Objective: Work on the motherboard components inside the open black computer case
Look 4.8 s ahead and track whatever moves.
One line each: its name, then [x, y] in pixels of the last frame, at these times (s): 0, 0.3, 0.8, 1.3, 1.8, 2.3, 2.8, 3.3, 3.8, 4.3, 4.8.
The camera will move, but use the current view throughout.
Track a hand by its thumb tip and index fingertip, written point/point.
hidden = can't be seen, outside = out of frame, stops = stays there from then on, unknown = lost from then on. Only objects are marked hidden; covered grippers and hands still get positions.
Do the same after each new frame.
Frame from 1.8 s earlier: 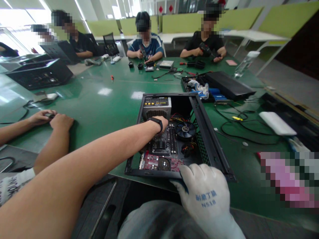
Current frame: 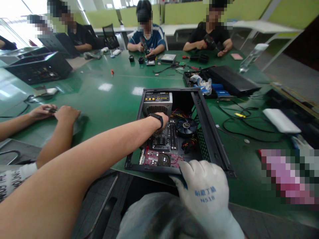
open black computer case: [175, 131] [175, 131] [175, 132] [176, 132] [175, 131] [176, 132] [176, 132] [175, 132] [173, 120] [168, 87] [166, 79]
left hand: [159, 134]/[161, 125] [159, 133]/[160, 125] [158, 135]/[162, 126] [159, 135]/[161, 126] [159, 135]/[161, 126] [159, 133]/[161, 125] [158, 134]/[161, 127] [165, 135]/[162, 127] [172, 109]/[166, 110] [153, 94]/[155, 96] [145, 97]/[146, 97]
right hand: [177, 175]/[184, 174] [177, 175]/[183, 172] [177, 174]/[183, 172] [176, 175]/[183, 172] [176, 175]/[183, 172] [176, 175]/[183, 173] [176, 175]/[183, 173] [174, 175]/[183, 172] [172, 153]/[182, 152] [167, 97]/[175, 93] [165, 86]/[173, 82]

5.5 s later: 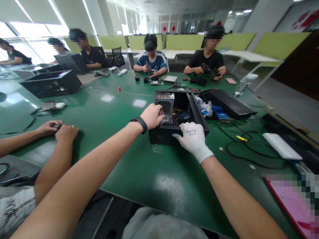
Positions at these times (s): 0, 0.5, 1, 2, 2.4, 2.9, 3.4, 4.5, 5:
open black computer case: [177, 118] [179, 137] [180, 139] stops
left hand: [164, 116]/[162, 112] [165, 137]/[166, 131] [162, 143]/[165, 136] [161, 142]/[165, 134] [162, 143]/[165, 134] stops
right hand: [174, 134]/[182, 130] [180, 167]/[188, 162] [182, 175]/[190, 171] stops

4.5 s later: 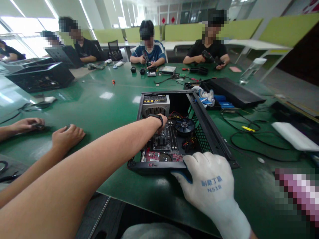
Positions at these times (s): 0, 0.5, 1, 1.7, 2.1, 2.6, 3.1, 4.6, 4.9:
open black computer case: [176, 131] [176, 130] [175, 130] [170, 94] [171, 95] [177, 121] [179, 139] stops
left hand: [158, 135]/[160, 127] [158, 136]/[162, 128] [175, 117]/[170, 118] [150, 94]/[149, 101] [143, 99]/[143, 103] [162, 117]/[162, 108] [161, 138]/[164, 133] stops
right hand: [177, 169]/[187, 166] [176, 170]/[186, 167] [177, 167]/[186, 165] [168, 102]/[177, 99] [168, 108]/[176, 103] [174, 152]/[185, 147] [181, 187]/[192, 184] [180, 186]/[192, 183] [180, 186]/[191, 182]

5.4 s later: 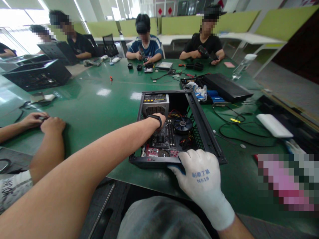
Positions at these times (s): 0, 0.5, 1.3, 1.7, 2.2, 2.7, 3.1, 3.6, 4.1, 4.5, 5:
open black computer case: [173, 127] [173, 127] [171, 129] [169, 127] [167, 98] [167, 91] [169, 105] [172, 131] [172, 134] stops
left hand: [158, 132]/[160, 125] [158, 133]/[160, 125] [160, 134]/[160, 128] [169, 120]/[167, 115] [167, 99]/[160, 107] [148, 109]/[148, 110] [156, 106]/[155, 98] [159, 128]/[161, 122] [156, 137]/[160, 128] stops
right hand: [173, 165]/[182, 161] [173, 165]/[182, 162] [172, 166]/[182, 163] [171, 159]/[181, 156] [167, 108]/[174, 104] [169, 99]/[172, 93] [166, 120]/[174, 115] [173, 168]/[181, 164] [176, 176]/[183, 175] stops

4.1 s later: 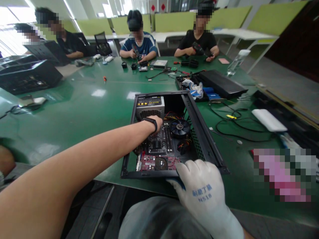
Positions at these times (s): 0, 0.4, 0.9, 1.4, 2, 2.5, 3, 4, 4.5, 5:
right hand: [173, 177]/[181, 175] [174, 177]/[181, 175] [173, 179]/[180, 175] [157, 178]/[160, 166] [159, 172]/[162, 163] [161, 177]/[157, 160] unknown

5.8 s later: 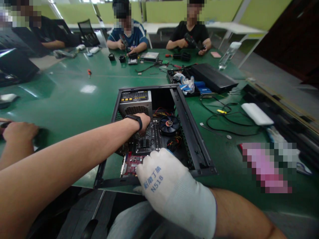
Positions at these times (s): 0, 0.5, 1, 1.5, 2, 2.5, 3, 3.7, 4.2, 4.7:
open black computer case: [155, 131] [153, 132] [153, 132] [155, 131] [154, 123] [147, 84] [147, 89] [156, 134] stops
left hand: [142, 136]/[143, 127] [141, 137]/[144, 128] [142, 136]/[144, 129] [142, 136]/[144, 129] [148, 117]/[148, 112] [127, 92]/[126, 87] [115, 97]/[115, 91] [139, 136]/[141, 128] [140, 137]/[145, 128] [141, 137]/[145, 127]
right hand: [142, 183]/[143, 174] [151, 176]/[154, 180] [148, 181]/[155, 179] [153, 183]/[159, 177] [155, 161]/[162, 158] [144, 93]/[151, 86] [144, 103]/[150, 94] [160, 180]/[163, 175] [160, 181]/[163, 178] [161, 181]/[163, 178]

